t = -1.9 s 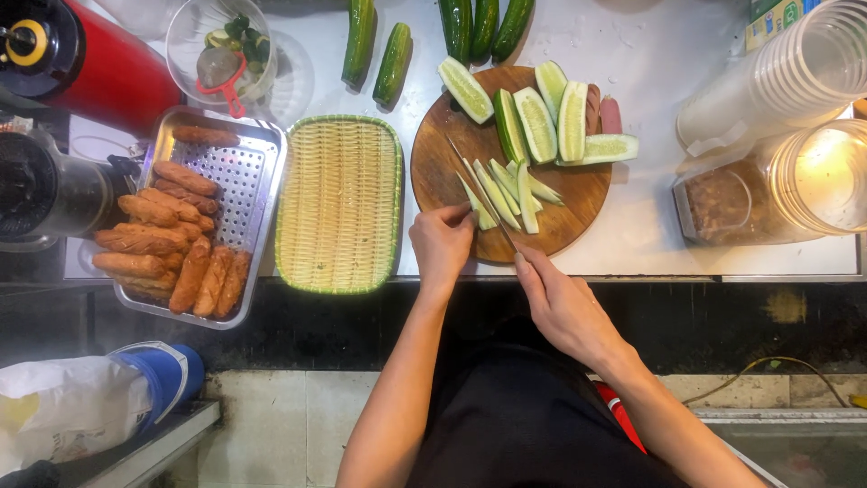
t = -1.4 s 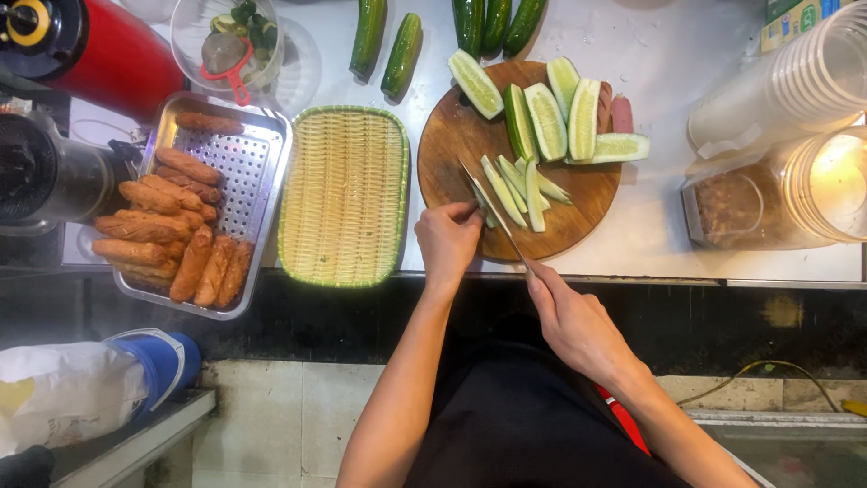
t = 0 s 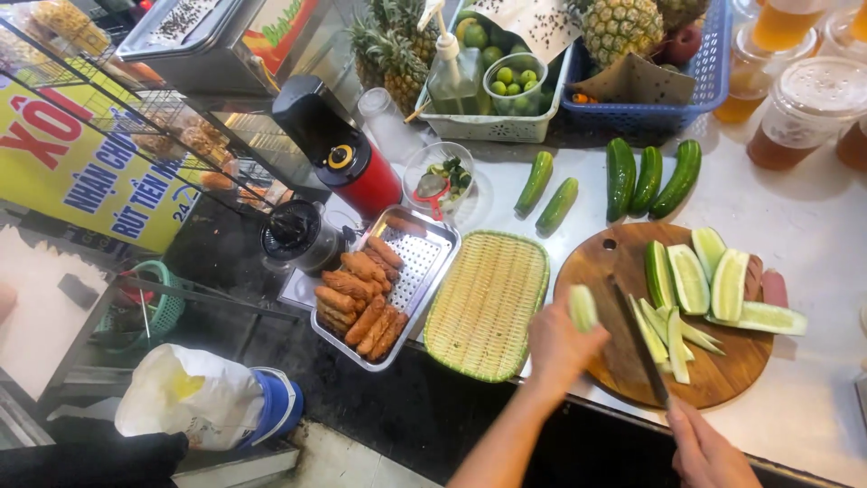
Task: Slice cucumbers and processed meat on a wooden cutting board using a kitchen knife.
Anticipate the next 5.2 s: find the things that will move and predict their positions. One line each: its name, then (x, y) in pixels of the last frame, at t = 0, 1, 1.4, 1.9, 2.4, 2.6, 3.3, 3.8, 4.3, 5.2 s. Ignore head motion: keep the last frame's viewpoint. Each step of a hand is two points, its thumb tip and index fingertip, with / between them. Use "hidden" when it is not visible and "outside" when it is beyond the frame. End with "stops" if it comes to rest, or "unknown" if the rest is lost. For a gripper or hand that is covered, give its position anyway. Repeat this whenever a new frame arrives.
kitchen knife: (649, 363) (621, 343) (615, 338) (617, 345) (616, 341) (624, 346) (617, 338) (617, 344) (625, 347) (611, 337)
cucumber half: (583, 309) (607, 333) (607, 338) (606, 336) (607, 337) (606, 335) stops
left hand: (604, 327)/(573, 291) (601, 347)/(607, 320) (604, 346)/(607, 324) (597, 349)/(601, 324) stops
right hand: (666, 415)/(660, 407) (641, 406)/(640, 387) (639, 397)/(635, 380) (642, 405)/(640, 386) (639, 399)/(633, 382) (646, 404)/(643, 387) (640, 396)/(635, 377) (641, 404)/(636, 382) (642, 400)/(638, 379) (634, 395)/(629, 378)

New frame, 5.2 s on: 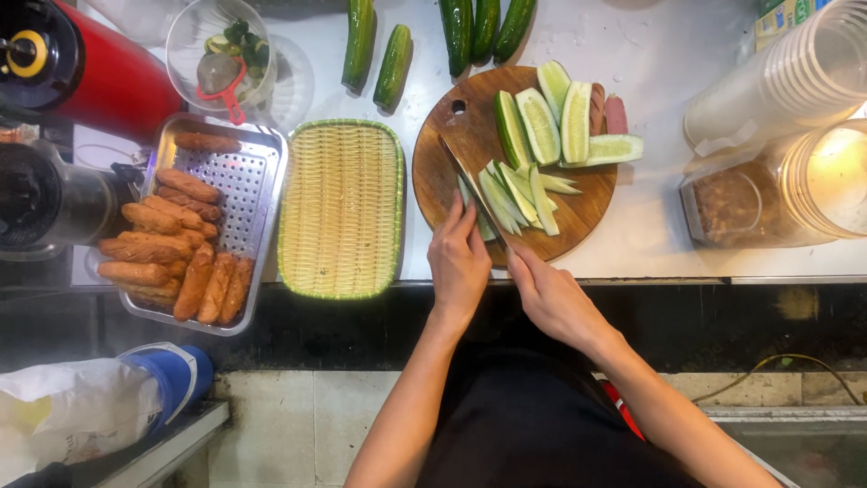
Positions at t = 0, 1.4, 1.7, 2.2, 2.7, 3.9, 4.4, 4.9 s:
kitchen knife: (486, 211) (488, 220) (489, 224) (484, 216) (487, 220) (481, 212) (489, 223) (489, 229)
cucumber half: (475, 209) (470, 203) (470, 204) (462, 195) (470, 201) stops
left hand: (473, 226)/(471, 201) (470, 218)/(465, 192) (470, 219)/(466, 195) (461, 208)/(453, 190) (466, 210)/(460, 195) (464, 211)/(460, 197) stops

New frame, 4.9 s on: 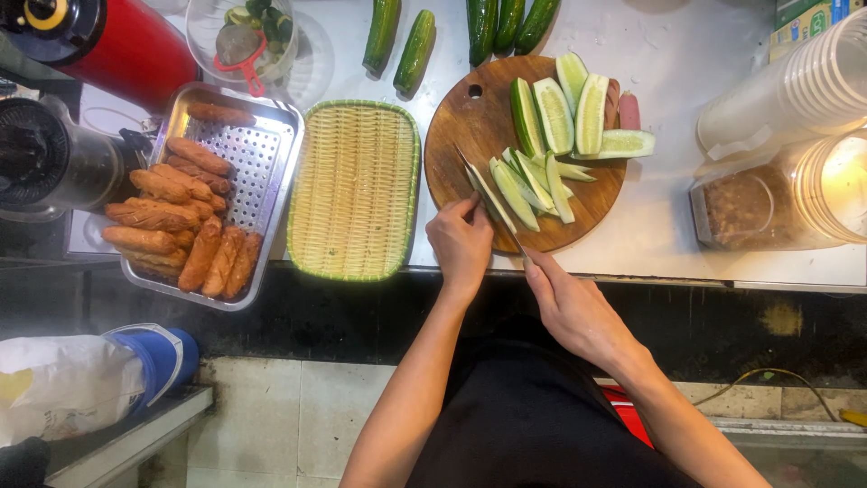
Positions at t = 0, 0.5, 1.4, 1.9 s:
kitchen knife: (504, 218) (496, 208) (537, 223) (650, 230)
left hand: (478, 201)/(476, 190) (481, 204)/(477, 196) (531, 199)/(513, 179) (584, 186)/(577, 173)
right hand: (530, 268)/(524, 247) (523, 256)/(520, 234) (563, 278)/(564, 242) (658, 304)/(664, 269)

